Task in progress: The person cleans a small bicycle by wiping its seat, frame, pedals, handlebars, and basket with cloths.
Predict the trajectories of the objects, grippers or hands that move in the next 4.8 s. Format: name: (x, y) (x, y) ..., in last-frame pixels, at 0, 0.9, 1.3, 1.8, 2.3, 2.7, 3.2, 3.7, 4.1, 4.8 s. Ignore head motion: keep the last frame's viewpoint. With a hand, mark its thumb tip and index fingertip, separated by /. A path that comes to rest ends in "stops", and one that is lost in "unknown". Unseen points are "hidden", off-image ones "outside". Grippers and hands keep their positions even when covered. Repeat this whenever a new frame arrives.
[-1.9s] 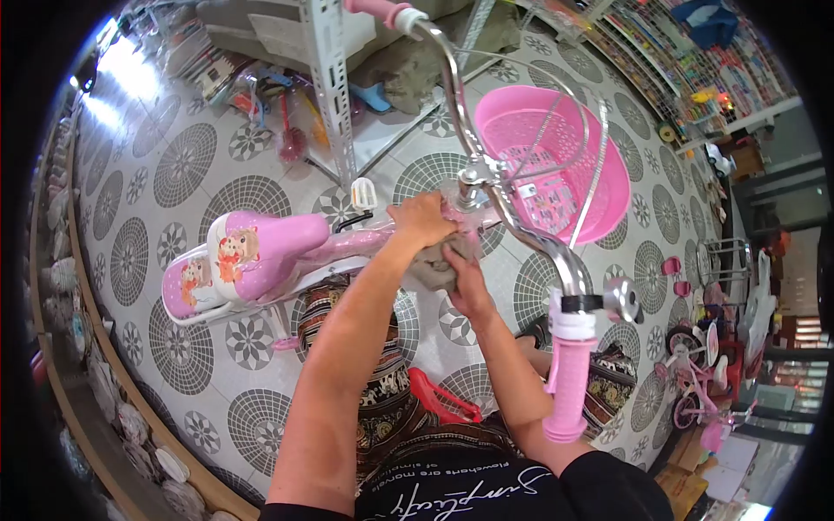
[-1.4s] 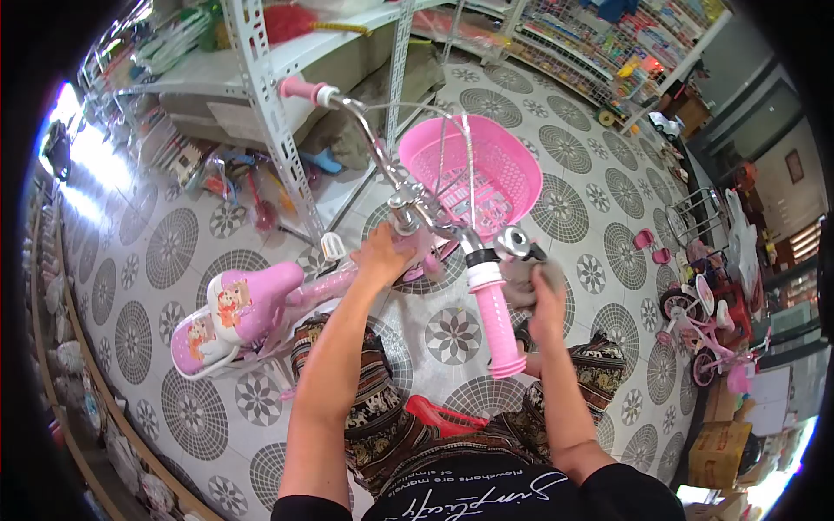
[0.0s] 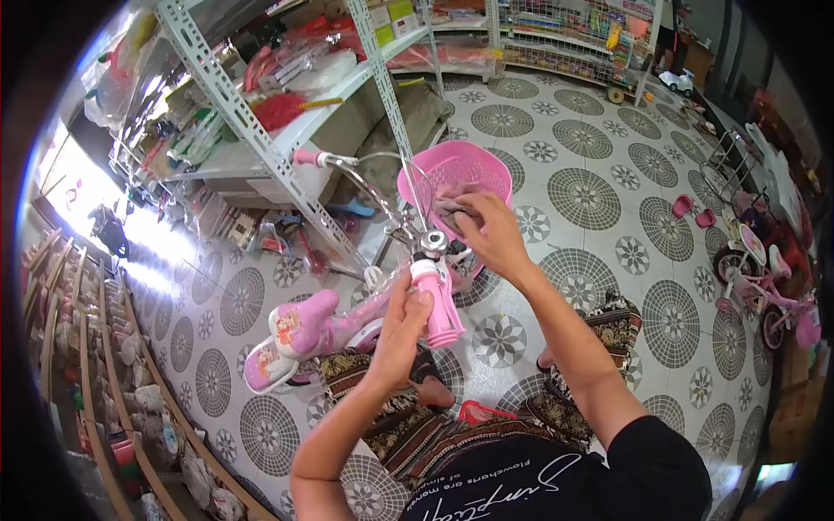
small pink bicycle with basket: (369, 310) (348, 304) (355, 299) (365, 293) (378, 290) (379, 283) (370, 278) (368, 277) (395, 286) (435, 272)
gray-brown cleaning cloth: (455, 212) (457, 204) (457, 204) (457, 204) (457, 204) (457, 204) (455, 209) (524, 143) (519, 227) (509, 159)
left hand: (423, 292)/(411, 272) (436, 282)/(428, 256) (435, 285)/(428, 256) (438, 284)/(426, 259) (434, 283)/(428, 259) (396, 283)/(397, 280) (426, 247)/(408, 239) (423, 249)/(402, 240) (510, 275)/(506, 266) (507, 208)/(496, 208)
right hand: (457, 224)/(460, 200) (433, 274)/(449, 265) (446, 255)/(453, 234) (443, 257)/(447, 231) (459, 229)/(445, 232) (475, 192)/(471, 187) (463, 234)/(448, 218) (524, 148)/(504, 139) (518, 226)/(508, 226) (503, 163)/(507, 156)

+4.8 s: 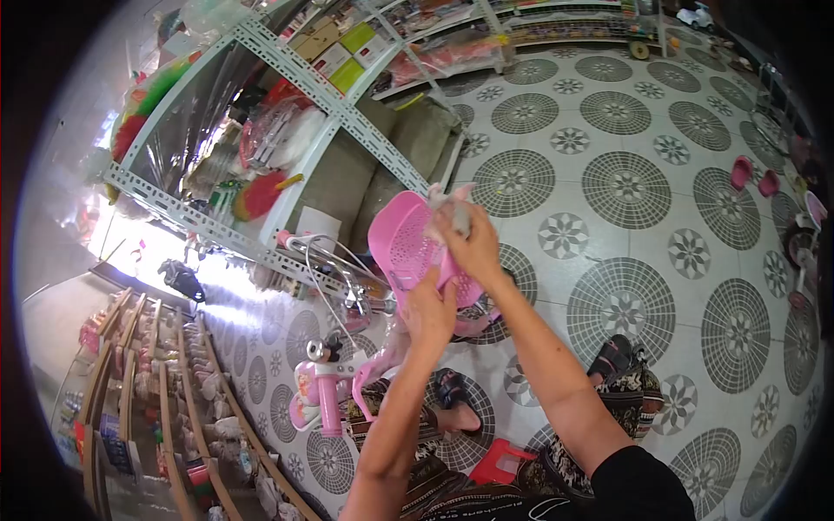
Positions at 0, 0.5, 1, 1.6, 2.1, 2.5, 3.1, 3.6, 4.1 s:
small pink bicycle with basket: (380, 362) (387, 345) (364, 367) (333, 398) (300, 407) (302, 396) (327, 373) (350, 350) (346, 339)
gray-brown cleaning cloth: (451, 212) (482, 229) (513, 294) (475, 361) (456, 329) (444, 321) (429, 313) (419, 307) (404, 334)
left hand: (452, 281)/(442, 281) (468, 341)/(460, 334) (466, 329)/(458, 324) (333, 431)/(344, 427) (333, 437)/(310, 393) (363, 417)/(340, 370) (387, 377)/(363, 344) (381, 315)/(397, 307) (355, 307)/(359, 304)
right hand: (442, 222)/(453, 206) (483, 224)/(470, 230) (500, 269)/(485, 276) (464, 336)/(455, 340) (446, 304)/(434, 313) (433, 319)/(408, 315) (463, 335)/(460, 331) (402, 313)/(412, 307) (401, 348)/(390, 334)

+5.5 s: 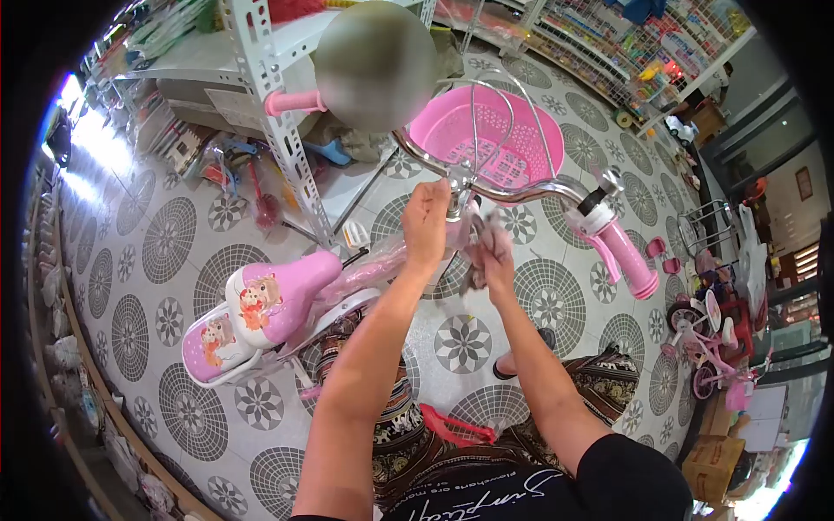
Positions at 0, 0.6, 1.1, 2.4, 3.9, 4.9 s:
small pink bicycle with basket: (384, 263) (409, 243) (393, 256) (392, 253) (390, 274) (390, 274)
gray-brown cleaning cloth: (480, 250) (487, 234) (468, 256) (469, 348) (506, 374) (393, 385)
left hand: (441, 184)/(449, 189) (477, 193)/(470, 186) (462, 198)/(456, 194) (481, 188)/(472, 190) (510, 400)/(485, 367) (424, 427)/(407, 404)
right hand: (481, 247)/(483, 235) (485, 226)/(484, 217) (465, 259)/(474, 255) (466, 357)/(471, 340) (523, 346)/(483, 345) (417, 378)/(387, 388)

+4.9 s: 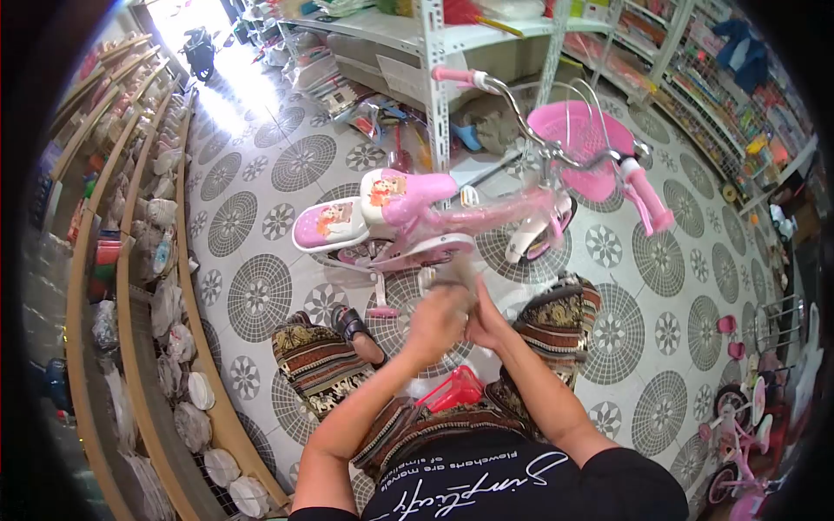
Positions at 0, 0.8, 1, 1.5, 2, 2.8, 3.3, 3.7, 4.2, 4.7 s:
small pink bicycle with basket: (482, 218) (475, 212) (486, 214) (509, 211) (506, 215) (481, 212) (481, 230) (484, 233) (482, 220) (542, 221)
gray-brown cleaning cloth: (453, 276) (382, 172) (381, 170) (461, 201) (457, 209) (460, 213) (367, 290) (367, 293) (339, 305) (409, 281)
left hand: (462, 318)/(457, 291) (356, 188)/(361, 191) (371, 191)/(380, 197) (417, 214)/(411, 228) (425, 247)/(418, 256) (441, 256)/(431, 268) (352, 286)/(377, 276) (407, 314)/(396, 293) (343, 304)/(335, 294) (413, 303)/(407, 282)
right hand: (474, 281)/(447, 288) (381, 179)/(392, 154) (377, 181)/(394, 161) (455, 190)/(472, 191) (456, 213)/(471, 191) (456, 218)/(477, 207) (366, 323)/(362, 287) (437, 236)/(448, 218) (425, 242)/(438, 224) (447, 230)/(456, 218)

